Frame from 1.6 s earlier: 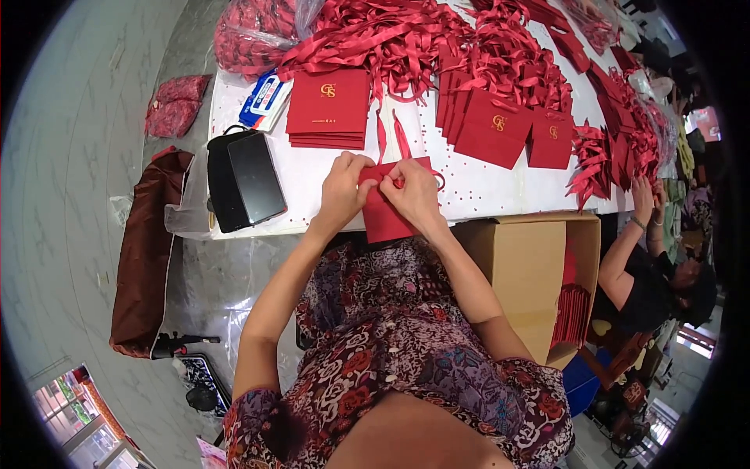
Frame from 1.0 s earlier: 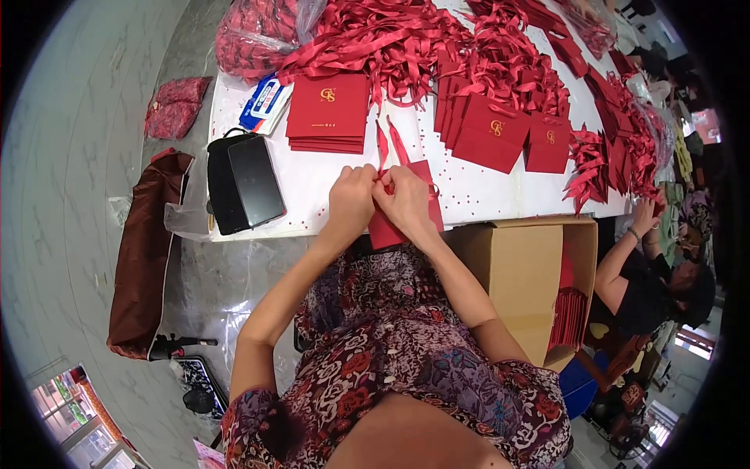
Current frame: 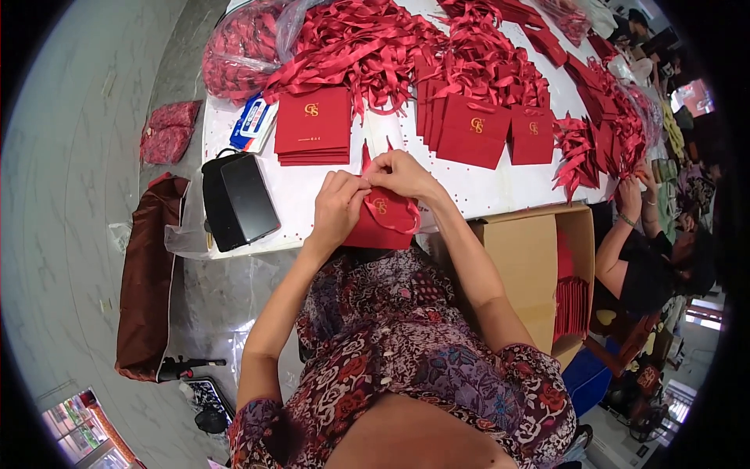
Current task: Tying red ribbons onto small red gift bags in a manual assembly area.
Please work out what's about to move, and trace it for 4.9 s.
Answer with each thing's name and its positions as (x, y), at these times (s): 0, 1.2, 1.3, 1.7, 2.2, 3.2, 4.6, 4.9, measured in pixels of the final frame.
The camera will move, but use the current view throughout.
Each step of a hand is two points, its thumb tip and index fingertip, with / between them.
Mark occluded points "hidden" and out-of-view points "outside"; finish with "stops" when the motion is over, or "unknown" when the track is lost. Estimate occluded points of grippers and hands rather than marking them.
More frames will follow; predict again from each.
red gift bag with gold logo: (380, 216) (381, 221) (382, 221) (383, 207) (388, 225) (471, 137) (475, 142) (475, 142)
red gift bag with gold logo: (313, 120) (313, 120) (313, 120) (313, 120) (313, 120) (313, 120) (315, 127) (321, 160)
red satin ribbon: (393, 225) (378, 213) (378, 213) (385, 184) (393, 166) (478, 111) hidden hidden
red satin ribbon: hidden hidden hidden hidden hidden hidden (391, 167) (397, 191)
left hand: (365, 190)/(364, 185) (369, 165)/(368, 165) (370, 166)/(369, 165) (371, 191)/(356, 161) (383, 223)/(371, 187) (369, 205)/(366, 183) (323, 160)/(327, 134) (325, 193)/(340, 174)
right hand: (368, 179)/(367, 181) (377, 159)/(378, 159) (376, 160)/(376, 159) (393, 143)/(387, 141) (394, 130)/(389, 128) (478, 156)/(507, 143) (401, 208)/(407, 202) (385, 140)/(400, 136)

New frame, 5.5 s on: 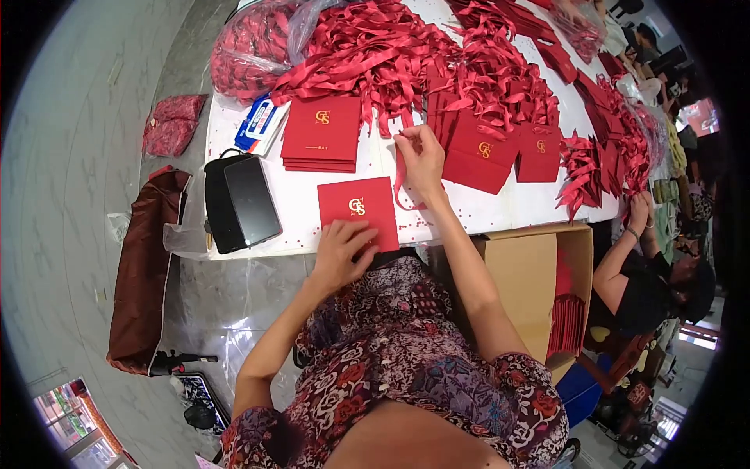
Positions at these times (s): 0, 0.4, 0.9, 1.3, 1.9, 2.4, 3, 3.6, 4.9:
red gift bag with gold logo: (357, 215) (362, 218) (370, 224) (371, 226) (369, 227) (364, 227) (367, 233) (356, 216) (371, 215)
red satin ribbon: (401, 190) (414, 202) (438, 202) (439, 204) (439, 204) (412, 238) (411, 230) (401, 223) (394, 184)
left hand: (368, 246)/(375, 228) (361, 203)/(357, 178) (366, 205)/(362, 182) (366, 202)/(370, 189) (368, 202)/(374, 191) (372, 206)/(379, 201) (382, 212)/(376, 203) (390, 203)/(389, 195) (353, 226)/(337, 204)
right hand: (400, 138)/(407, 136) (435, 162)/(438, 156) (385, 203)/(389, 202) (384, 198)/(391, 202) (380, 198)/(388, 201) (382, 197)/(386, 198) (395, 163)/(399, 167) (387, 184)/(379, 191) (381, 217)/(385, 210)

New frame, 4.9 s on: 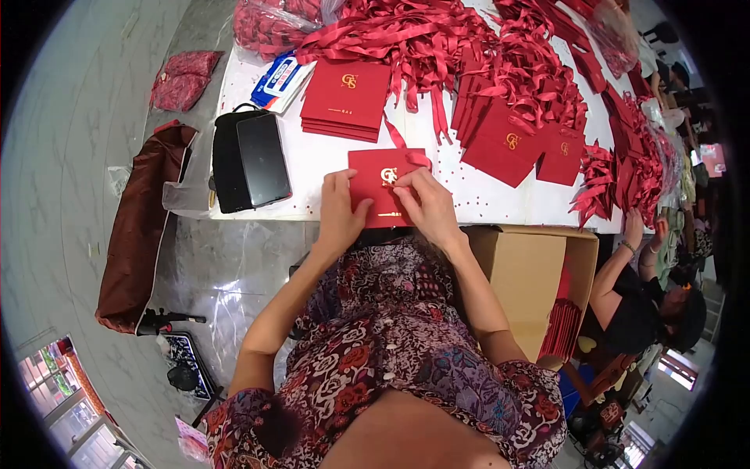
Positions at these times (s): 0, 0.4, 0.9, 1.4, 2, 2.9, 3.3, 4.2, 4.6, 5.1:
red gift bag with gold logo: (388, 188) (398, 194) (399, 194) (406, 190) (404, 205) (390, 215) (390, 216) (391, 210) (386, 185) (380, 190)
red satin ribbon: (416, 159) (428, 160) (428, 162) (425, 156) (403, 189) (410, 170) (415, 183) (410, 188) (417, 174) (437, 155)
left hand: (366, 197)/(353, 172) (383, 179)/(376, 151) (380, 169)/(382, 162) (375, 169)/(376, 162) (387, 176)/(382, 169) (383, 169)/(374, 166) (389, 155)/(386, 153) (390, 179)/(381, 162) (381, 205)/(376, 172) (376, 215)/(374, 191)
right hand: (398, 191)/(402, 185) (397, 172)/(404, 169) (389, 172)/(398, 170) (387, 174)/(396, 172) (402, 160)/(404, 162) (404, 137)/(411, 142) (412, 143)/(415, 147) (412, 151)/(415, 147) (432, 134)/(434, 135) (442, 116)/(440, 119)

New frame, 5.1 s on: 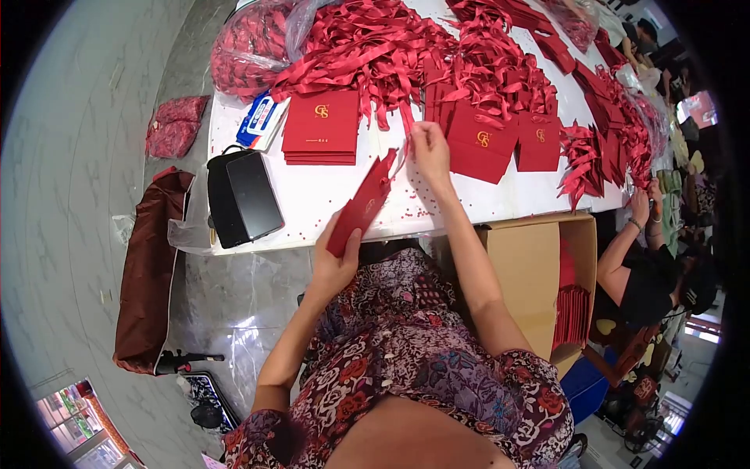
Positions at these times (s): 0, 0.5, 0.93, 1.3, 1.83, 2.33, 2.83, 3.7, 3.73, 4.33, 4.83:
red gift bag with gold logo: (361, 208) (370, 214) (371, 212) (370, 210) (375, 215) (377, 217) (377, 218) (369, 215) (367, 214) (366, 207) (372, 209)
red satin ribbon: (388, 164) (373, 153) stops
red satin ribbon: (408, 122) (409, 127) (409, 135) (412, 149) (412, 244) (400, 200) (409, 222) (404, 212) (403, 211) (399, 199) (381, 197)
left hand: (361, 232)/(356, 210) (376, 241)/(385, 211) (384, 181)/(387, 179) (390, 185)/(393, 179) (384, 197)/(382, 170) (384, 196)/(377, 182) (382, 195)/(385, 185) (386, 192)/(378, 181) (382, 189)/(374, 179) (400, 208)/(393, 197) (367, 203)/(367, 198)
right hand: (412, 128)/(412, 131) (411, 149)/(419, 149) (397, 187)/(404, 183) (435, 175)/(438, 175) (402, 196)/(406, 193) (395, 190)/(401, 187) (394, 189)/(403, 185) (406, 166)/(417, 170) (403, 181)/(414, 184) (398, 169)/(408, 180) (387, 200)/(393, 182)

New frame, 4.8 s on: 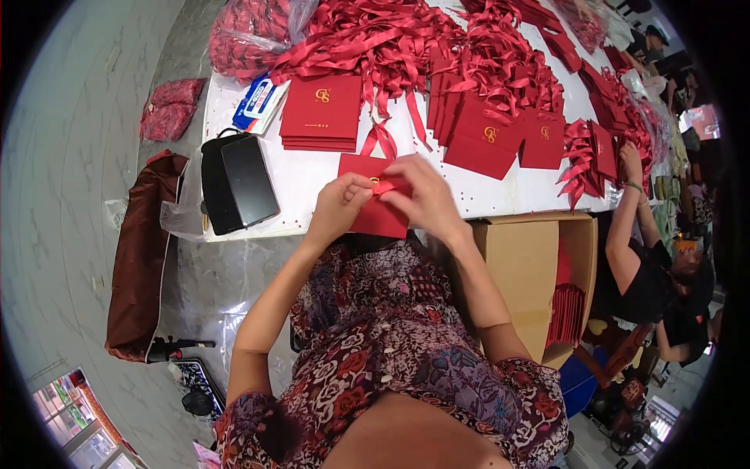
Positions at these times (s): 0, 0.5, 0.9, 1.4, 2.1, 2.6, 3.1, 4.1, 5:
red gift bag with gold logo: (375, 198) (382, 197) (394, 198) (397, 197) (394, 208) (384, 207) (381, 212) (378, 202) (387, 210)
red satin ribbon: (379, 140) (379, 140) (379, 140) (379, 140) (379, 140) (379, 140) (379, 140) (391, 157) (377, 161)
red satin ribbon: (386, 186) (426, 177) (436, 177) (432, 179) (415, 199) (415, 204) (384, 193) stops
left hand: (371, 191)/(370, 186) (359, 193)/(345, 170) (376, 181)/(369, 158) (370, 170)/(372, 164) (384, 179)/(379, 170) (381, 182)/(378, 176) (355, 189)/(352, 172) (350, 183)/(349, 168) (358, 176)/(354, 166)
right hand: (392, 189)/(399, 171) (381, 180)/(386, 176) (387, 177)/(393, 173) (385, 175)/(391, 173) (394, 164)/(396, 165) (378, 167)/(375, 169) (414, 166)/(413, 163) (401, 142)/(405, 145) (391, 144)/(399, 141)

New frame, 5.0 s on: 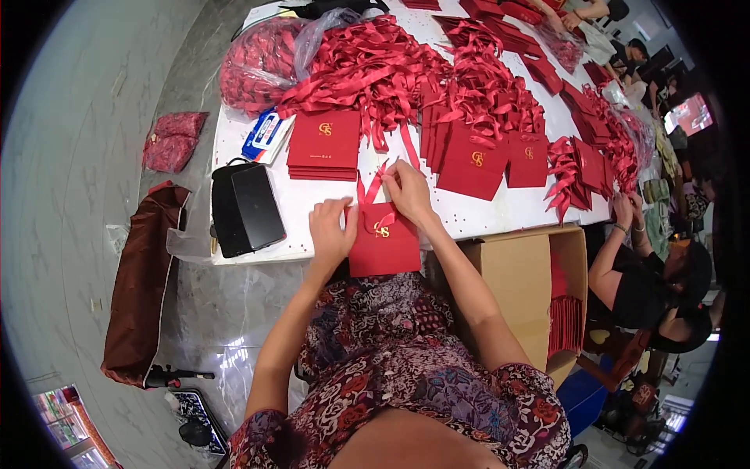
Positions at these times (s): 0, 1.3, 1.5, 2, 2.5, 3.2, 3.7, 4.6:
red gift bag with gold logo: (383, 239) (384, 221) (386, 233) (375, 234) (462, 150) (467, 143) (466, 152) (466, 152)
red gift bag with gold logo: (325, 140) (325, 140) (325, 140) (325, 140) (325, 140) (324, 138) (331, 149) (371, 209)
red satin ribbon: (373, 185) (415, 210) (414, 204) hidden hidden hidden hidden hidden
red satin ribbon: (381, 220) (399, 226) (398, 220) (381, 205) (468, 135) hidden hidden hidden
red satin ribbon: (409, 144) (409, 144) (409, 144) (409, 144) (409, 144) (409, 144) (409, 149) (413, 194)
left hand: (355, 207)/(350, 199) (371, 217)/(363, 193) (379, 235)/(372, 210) (369, 234)/(360, 214) (383, 205)/(371, 180) (336, 176)/(332, 146) (335, 184)/(343, 163) (401, 220)/(400, 216)
right hand: (384, 177)/(392, 174) (413, 160)/(405, 162) (416, 156)/(409, 158) (423, 173)/(429, 162) (475, 168)/(494, 151) (454, 161)/(482, 137) (415, 172)/(418, 167) (406, 222)/(404, 212)

